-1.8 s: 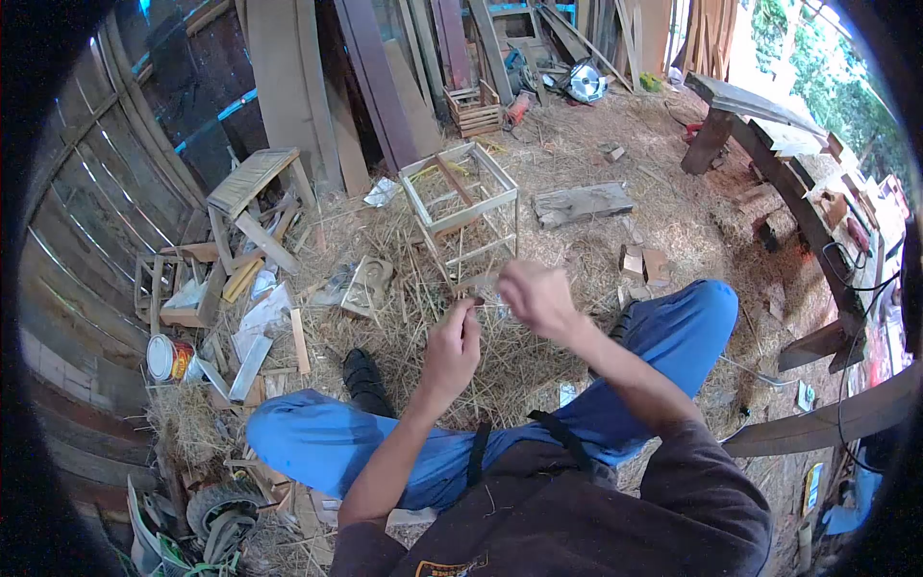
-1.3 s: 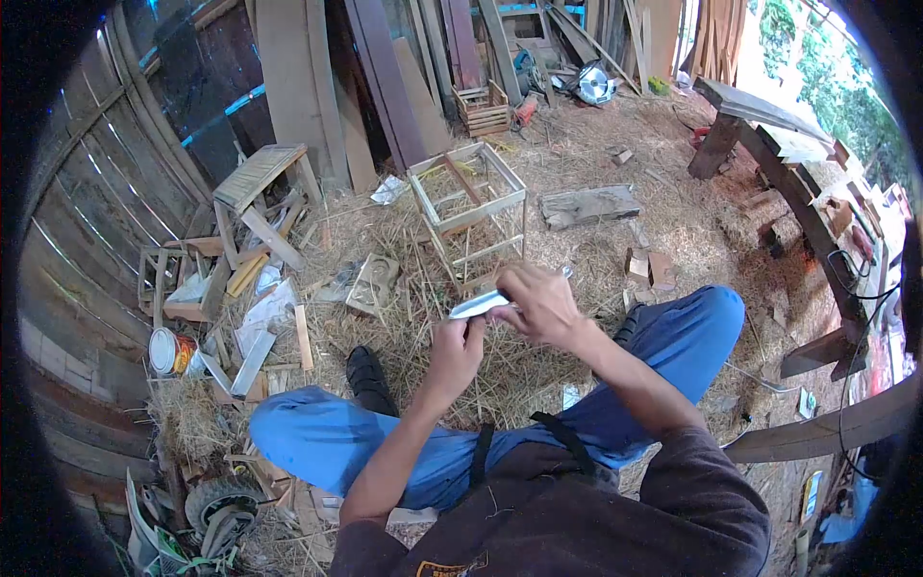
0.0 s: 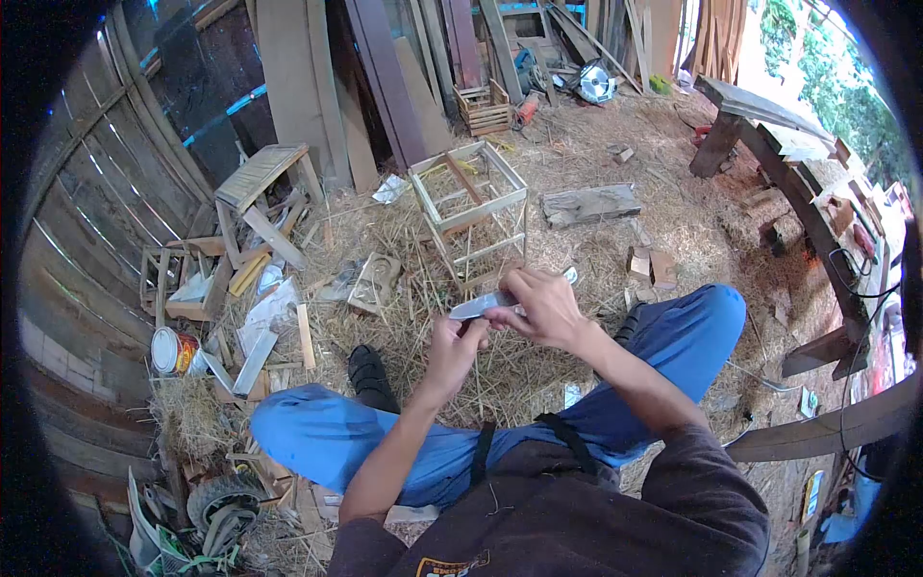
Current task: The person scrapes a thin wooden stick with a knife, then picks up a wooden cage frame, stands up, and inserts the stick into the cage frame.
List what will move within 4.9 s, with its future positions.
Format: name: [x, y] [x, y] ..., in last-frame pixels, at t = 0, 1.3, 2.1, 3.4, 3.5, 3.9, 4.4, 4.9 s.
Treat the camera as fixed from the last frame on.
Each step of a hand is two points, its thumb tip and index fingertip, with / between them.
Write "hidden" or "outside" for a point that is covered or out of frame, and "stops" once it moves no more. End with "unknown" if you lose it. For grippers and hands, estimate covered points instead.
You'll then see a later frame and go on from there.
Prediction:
knife with steel blade: [498, 300] [499, 303] [521, 258] [512, 285] [510, 287] [508, 291] [524, 252] [535, 241]
thin wooden stick: [477, 346] [481, 348] [483, 343] [481, 349] [480, 350] [481, 351] [479, 345] [517, 299]
left hand: [486, 313]/[497, 310] [487, 313]/[499, 307] [489, 316]/[498, 303] [482, 313]/[490, 314] [478, 310]/[485, 313] [486, 317]/[492, 304] [483, 312]/[487, 295] [515, 282]/[518, 281]
right hand: [491, 311]/[514, 288] [497, 308]/[517, 287] [511, 270]/[536, 257] [500, 299]/[523, 278] [498, 306]/[521, 284] [501, 297]/[526, 277] [515, 260]/[535, 252] [526, 255]/[522, 253]

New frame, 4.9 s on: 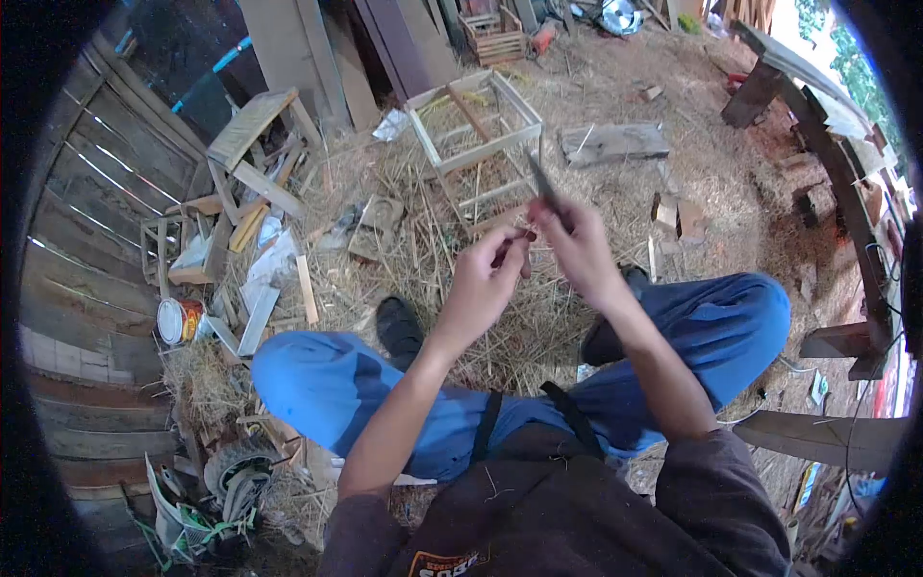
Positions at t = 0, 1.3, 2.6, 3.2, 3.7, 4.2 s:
knife with steel blade: [549, 195] [624, 66] hidden hidden hidden hidden
thin wooden stick: [525, 267] [628, 82] hidden hidden hidden hidden
wooden cage frame: [476, 147] [547, 35] hidden hidden hidden hidden
left hand: [523, 246]/[528, 244] [500, 48]/[484, 49] unknown
right hand: [538, 213]/[533, 208] [609, 62]/[611, 61] unknown

